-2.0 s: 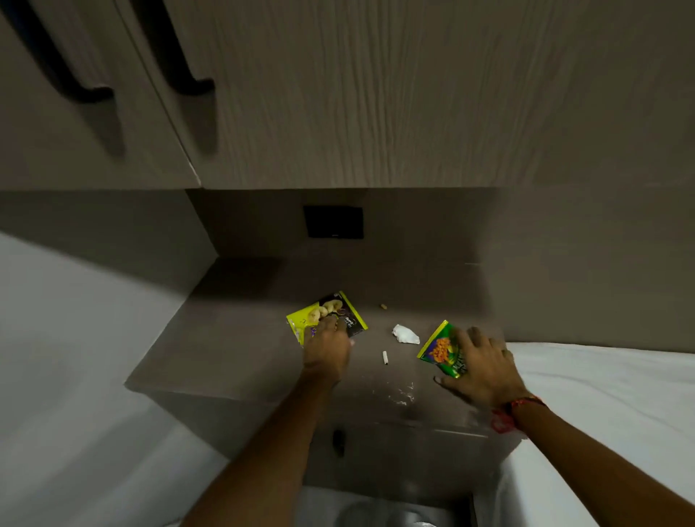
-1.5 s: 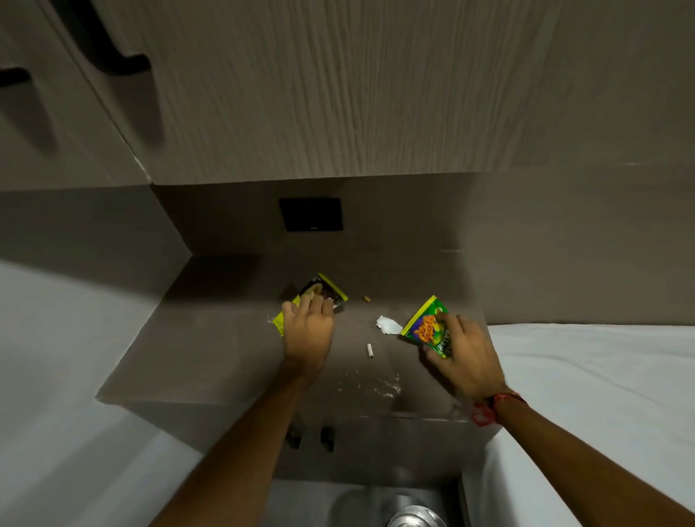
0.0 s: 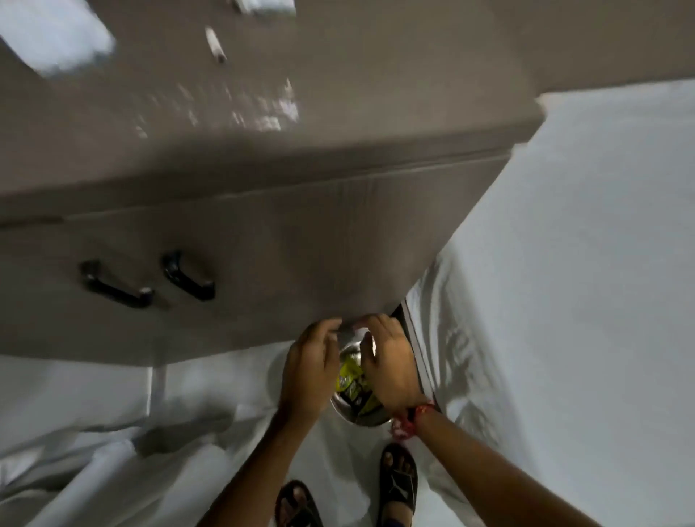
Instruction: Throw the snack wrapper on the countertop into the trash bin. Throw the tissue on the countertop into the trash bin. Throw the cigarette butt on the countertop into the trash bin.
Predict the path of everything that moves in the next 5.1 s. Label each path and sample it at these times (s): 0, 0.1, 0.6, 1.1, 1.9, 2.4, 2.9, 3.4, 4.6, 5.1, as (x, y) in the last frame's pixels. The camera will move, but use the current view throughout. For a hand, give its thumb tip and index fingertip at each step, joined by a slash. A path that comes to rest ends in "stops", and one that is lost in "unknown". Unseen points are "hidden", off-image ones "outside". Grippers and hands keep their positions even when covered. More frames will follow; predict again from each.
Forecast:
square white tissue: (52, 30) (52, 30) outside outside (360, 398) hidden hidden hidden hidden hidden
small crumpled white tissue: (266, 5) (266, 5) (254, 3) (310, 1) (381, 379) hidden hidden hidden hidden hidden
white cigarette butt: (215, 45) (215, 45) (215, 45) (215, 45) (215, 45) (215, 45) (215, 45) (243, 50) hidden hidden
left hand: (331, 337)/(337, 321) (319, 285)/(329, 270) outside outside (352, 391)/(354, 389) (294, 319)/(310, 307) outside outside (354, 398)/(353, 390) (275, 427)/(280, 414)
right hand: (371, 343)/(357, 326) (362, 298)/(344, 285) outside outside (385, 391)/(387, 381) (351, 324)/(329, 307) (159, 37)/(229, 29) (245, 30)/(250, 31) (384, 390)/(387, 382) (310, 463)/(303, 440)

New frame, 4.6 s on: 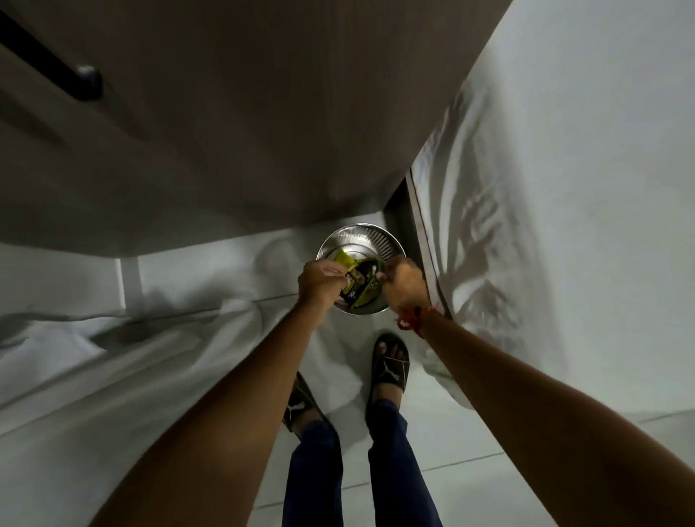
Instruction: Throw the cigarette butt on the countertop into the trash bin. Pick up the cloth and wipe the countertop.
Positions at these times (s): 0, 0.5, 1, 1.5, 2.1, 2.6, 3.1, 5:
green cloth: hidden outside outside outside outside (273, 277) (276, 296) hidden
left hand: (346, 284)/(345, 275) (239, 306)/(244, 290) unknown
right hand: (381, 276)/(384, 268) (289, 347)/(281, 323) outside outside outside (324, 315)/(337, 271) (332, 304)/(334, 302) unknown

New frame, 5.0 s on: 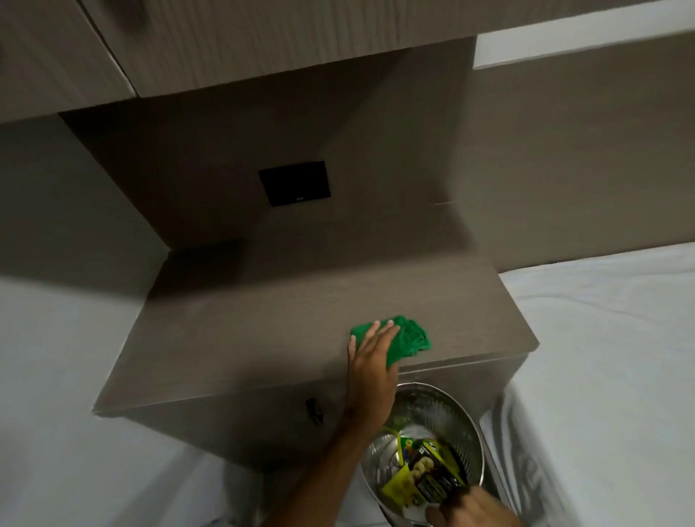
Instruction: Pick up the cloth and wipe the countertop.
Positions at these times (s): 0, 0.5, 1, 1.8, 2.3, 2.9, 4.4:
green cloth: hidden (437, 387) (422, 320) (292, 332) (411, 442) (362, 477) outside
round steel trash bin: hidden (433, 458) (441, 446) (417, 451) (417, 459) (423, 501) outside

